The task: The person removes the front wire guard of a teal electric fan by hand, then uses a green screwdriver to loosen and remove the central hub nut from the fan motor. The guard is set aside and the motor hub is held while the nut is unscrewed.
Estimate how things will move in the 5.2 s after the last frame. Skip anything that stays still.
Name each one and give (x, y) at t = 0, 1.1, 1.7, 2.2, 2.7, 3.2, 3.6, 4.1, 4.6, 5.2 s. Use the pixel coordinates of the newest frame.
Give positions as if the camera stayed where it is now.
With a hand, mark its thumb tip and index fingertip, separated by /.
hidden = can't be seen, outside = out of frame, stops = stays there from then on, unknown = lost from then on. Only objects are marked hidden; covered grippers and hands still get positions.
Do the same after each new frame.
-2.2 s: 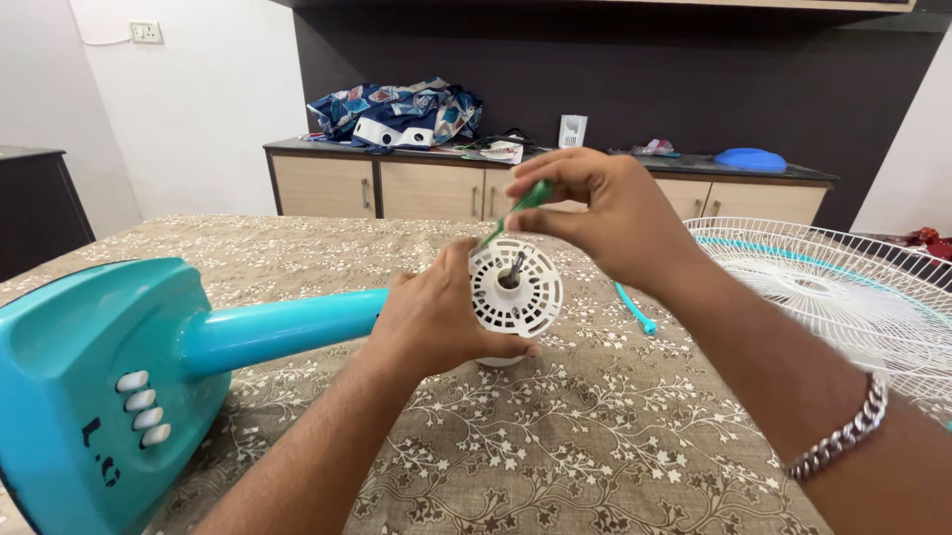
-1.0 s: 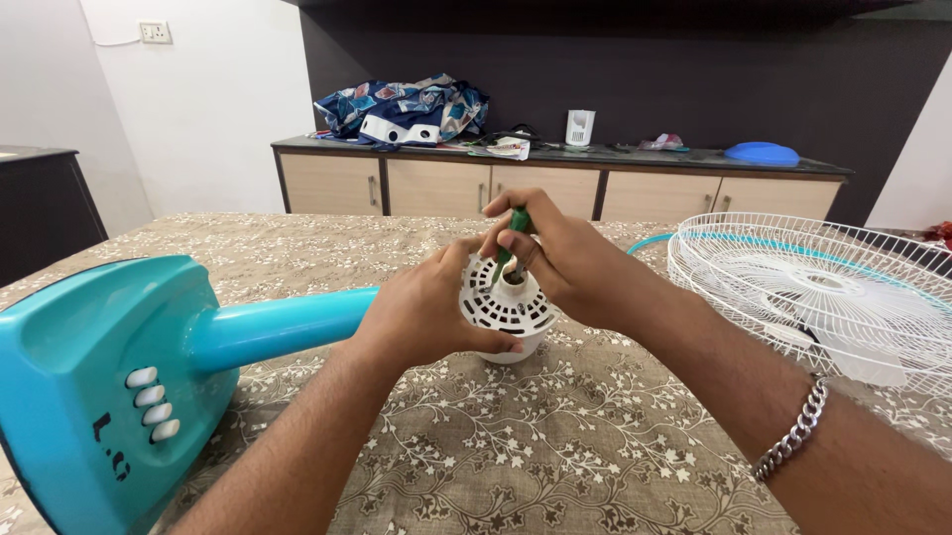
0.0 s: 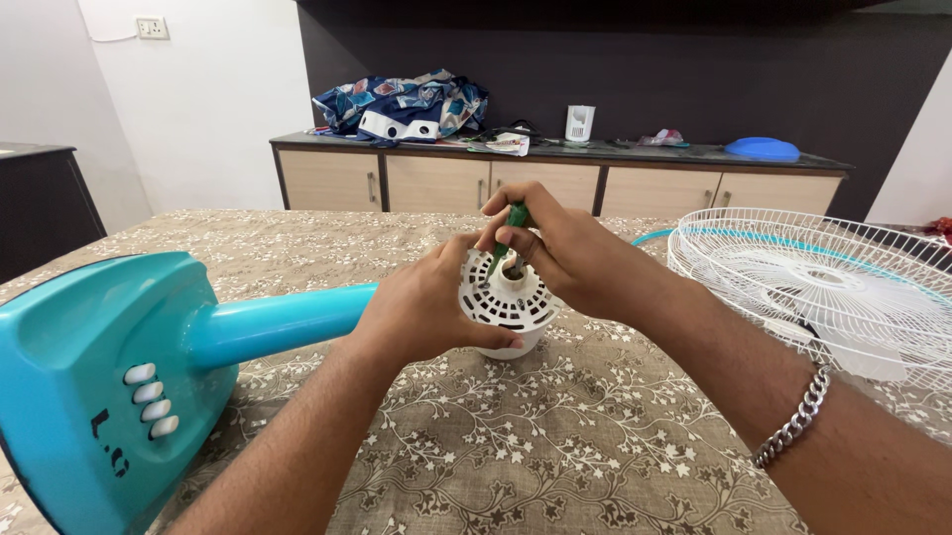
green screwdriver: (509, 233) (493, 244) (495, 249) (505, 248) (501, 250) (499, 245) (497, 251) (504, 250) stops
right hand: (504, 235)/(495, 218) (487, 241)/(470, 215) (493, 242)/(474, 215) (494, 248)/(486, 222) (485, 248)/(474, 213) (494, 248)/(483, 214) (496, 255)/(481, 223) (492, 245)/(476, 218) (492, 256)/(488, 226) (493, 251)/(487, 208)

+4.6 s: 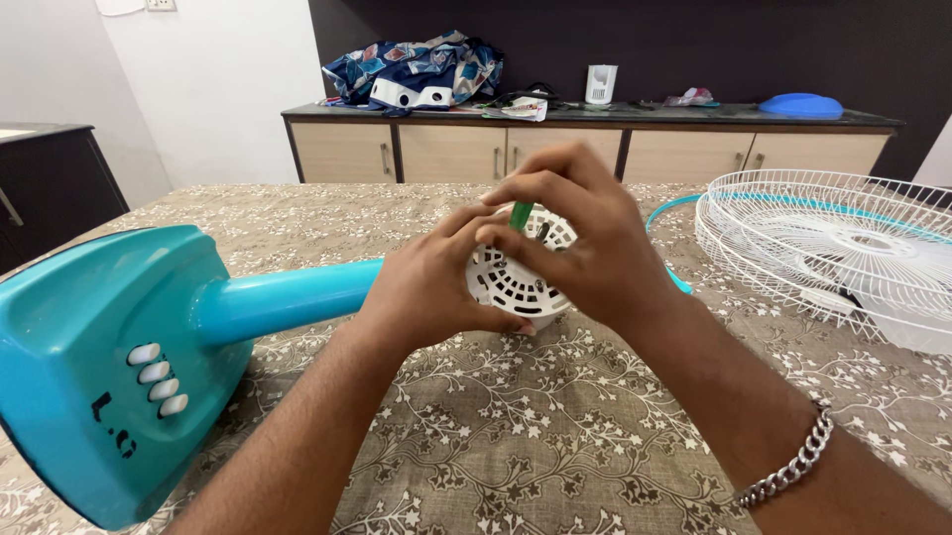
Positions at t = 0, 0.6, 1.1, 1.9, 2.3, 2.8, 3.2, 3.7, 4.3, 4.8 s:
right hand: (503, 225)/(498, 192) (504, 220)/(496, 172) (516, 212)/(504, 165) (522, 217)/(504, 177) (522, 211)/(506, 175) (490, 236)/(484, 201) (489, 242)/(476, 169) (493, 222)/(496, 194) (513, 215)/(503, 146) (513, 212)/(513, 181)

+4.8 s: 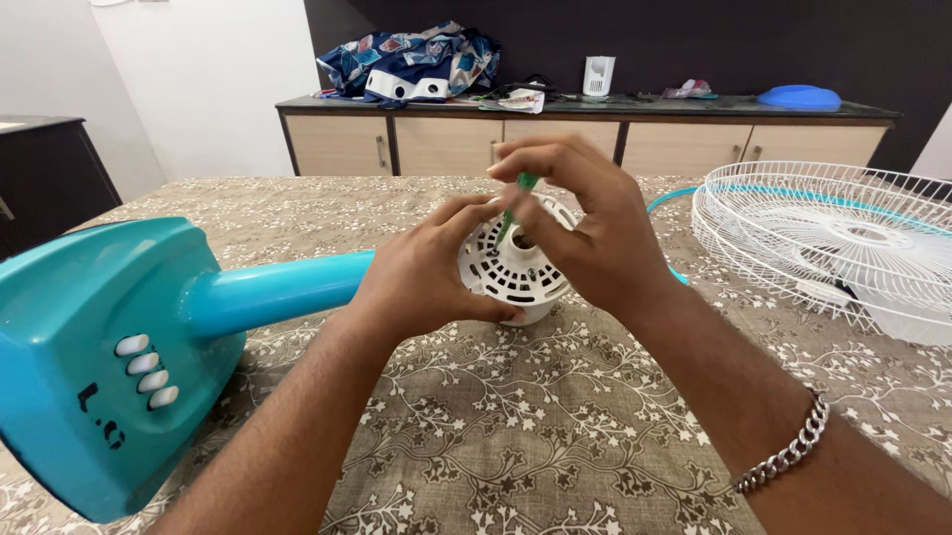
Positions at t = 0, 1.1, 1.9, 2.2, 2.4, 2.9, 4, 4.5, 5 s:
green screwdriver: (518, 198) (508, 197) (505, 207) (495, 216) (492, 221) (493, 215) (747, 284) (747, 271) (690, 126)
left hand: (512, 328)/(491, 206) (519, 328)/(490, 206) (517, 327)/(464, 157) (515, 323)/(460, 154) (514, 325)/(462, 156) (515, 326)/(469, 161) (518, 327)/(477, 181) (517, 329)/(506, 198) (525, 328)/(477, 195)
right hand: (502, 201)/(502, 169) (492, 217)/(488, 174) (492, 260)/(496, 228) (501, 258)/(491, 237) (499, 258)/(493, 242) (494, 260)/(474, 223) (715, 308)/(718, 308) (714, 281)/(719, 295) (682, 114)/(648, 122)

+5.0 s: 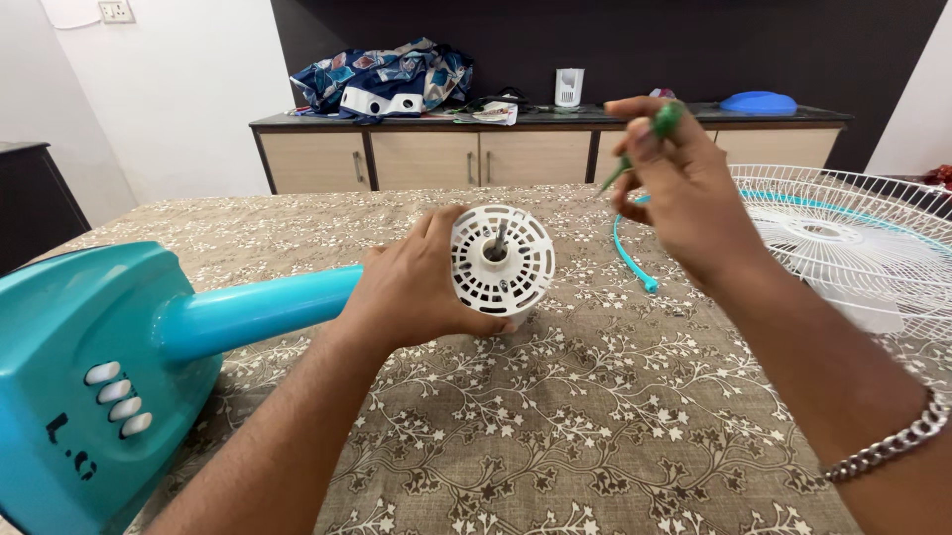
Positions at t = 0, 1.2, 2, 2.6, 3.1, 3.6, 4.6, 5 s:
green screwdriver: (649, 140) (502, 186) (490, 185) (549, 218) (562, 320) (556, 335) (527, 301) (518, 282)
right hand: (640, 129)/(611, 136) (479, 198)/(495, 152) (482, 182)/(458, 131) (537, 233)/(549, 235) (572, 309)/(553, 340) (560, 319)/(537, 336) (499, 304)/(517, 295) (496, 301)/(511, 300)

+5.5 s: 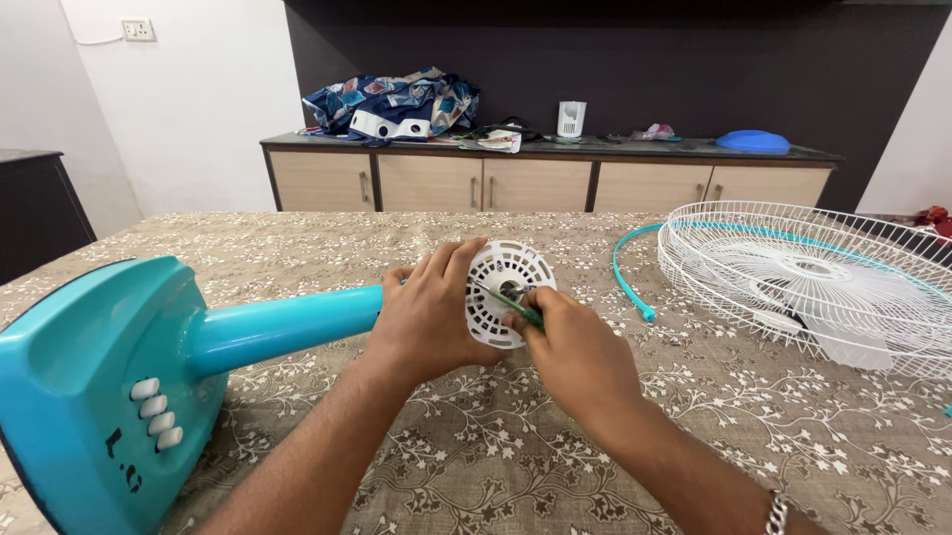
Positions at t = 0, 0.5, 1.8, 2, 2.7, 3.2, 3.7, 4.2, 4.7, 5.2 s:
green screwdriver: (518, 308) (608, 314) (599, 253) (583, 226) (550, 237) (515, 230) (506, 224) (511, 233) stops
right hand: (509, 317)/(529, 317) (607, 327)/(612, 328) (592, 263)/(592, 246) (588, 213)/(577, 216) (539, 231)/(542, 232) (492, 244)/(499, 212) (495, 235)/(480, 187) (498, 236)/(484, 199) (495, 225)/(490, 195) (510, 229)/(499, 195)

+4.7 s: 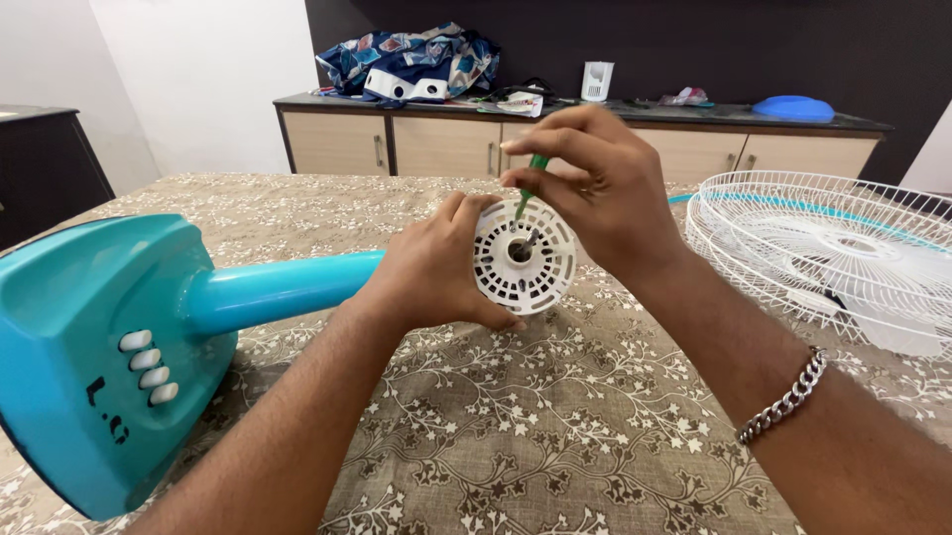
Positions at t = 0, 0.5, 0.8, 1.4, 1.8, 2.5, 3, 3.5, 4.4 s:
green screwdriver: (531, 178) (536, 179) (540, 185) (526, 196) (529, 191) (521, 179) (582, 246) (591, 319) (570, 289)
left hand: (511, 331)/(486, 201) (512, 329)/(485, 200) (511, 332)/(484, 200) (514, 329)/(485, 204) (509, 327)/(482, 201) (512, 333)/(486, 202) (513, 325)/(489, 199) (513, 343)/(505, 222) (428, 290)/(448, 335)
right hand: (513, 175)/(507, 139) (529, 181)/(518, 141) (527, 177)/(527, 142) (508, 208)/(499, 173) (524, 196)/(505, 157) (522, 186)/(493, 137) (584, 249)/(593, 235) (586, 301)/(570, 331) (535, 317)/(535, 324)

